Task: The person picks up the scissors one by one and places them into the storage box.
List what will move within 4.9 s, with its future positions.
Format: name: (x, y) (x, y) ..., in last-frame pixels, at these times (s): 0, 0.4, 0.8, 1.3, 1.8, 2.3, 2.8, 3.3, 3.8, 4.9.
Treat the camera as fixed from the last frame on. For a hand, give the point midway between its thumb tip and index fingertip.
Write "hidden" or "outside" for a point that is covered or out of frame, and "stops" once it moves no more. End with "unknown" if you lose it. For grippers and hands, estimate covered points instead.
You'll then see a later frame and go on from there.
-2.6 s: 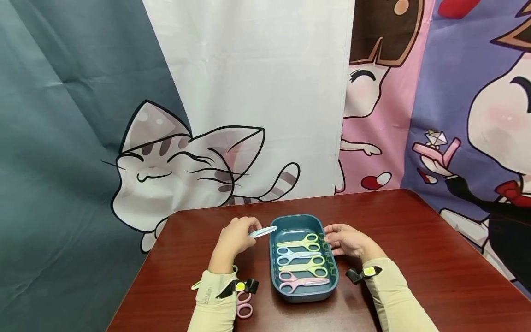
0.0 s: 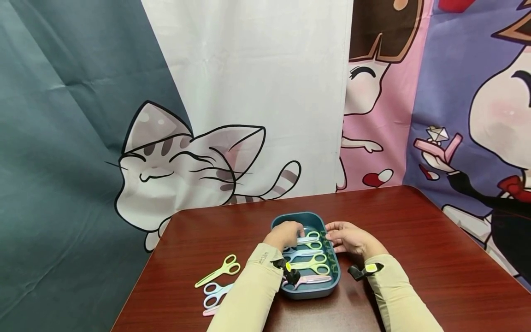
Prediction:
light green scissors: (218, 272) (218, 272) (218, 272) (218, 272) (222, 271) (221, 268) (236, 251) (266, 241) (289, 240) (305, 252)
left hand: (299, 243) (296, 230) (257, 226) (220, 262) (216, 276) (213, 273) (232, 256) (263, 246) (286, 245) (301, 253)

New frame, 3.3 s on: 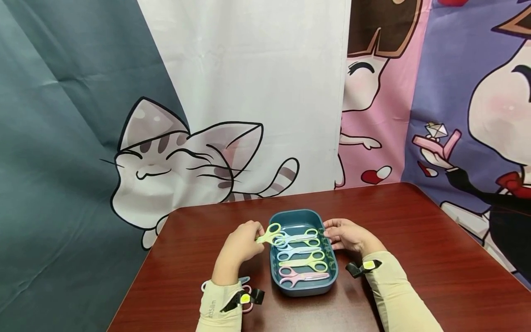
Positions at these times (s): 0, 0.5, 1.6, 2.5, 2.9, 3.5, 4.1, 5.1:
light green scissors: (262, 239) (286, 238) (303, 251) stops
light blue scissors: (239, 280) (239, 280) (239, 280) (239, 280) (239, 280) (239, 280) (239, 280) (227, 278)
left hand: (260, 244) (284, 242) (299, 250) (295, 249) (300, 247) (268, 236) (232, 284) (224, 282)

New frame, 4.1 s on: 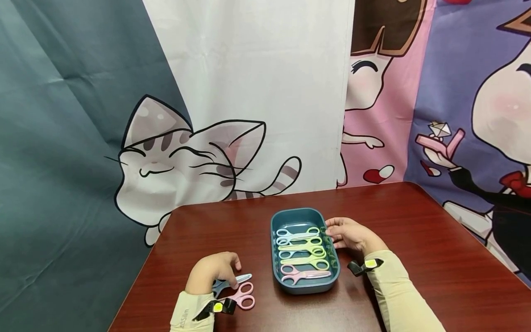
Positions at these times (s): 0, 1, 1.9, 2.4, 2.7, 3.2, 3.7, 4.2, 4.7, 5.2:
light blue scissors: (230, 282) (232, 274) (233, 270) (246, 256) (258, 251) (276, 248) (299, 250) (302, 255) (302, 257) (303, 259)
left hand: (234, 281) (226, 279) (228, 275) (245, 262) (257, 256) (278, 252) (301, 253) (305, 258) stops

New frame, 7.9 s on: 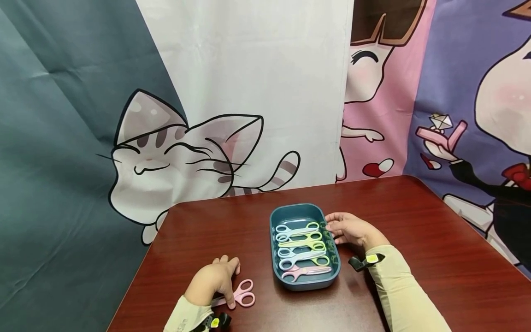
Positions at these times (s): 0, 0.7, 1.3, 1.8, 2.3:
pink scissors: (232, 297) (231, 287) (244, 264) (273, 251) (301, 252)
left hand: (233, 294) (227, 292) (244, 269) (271, 257) (299, 257)

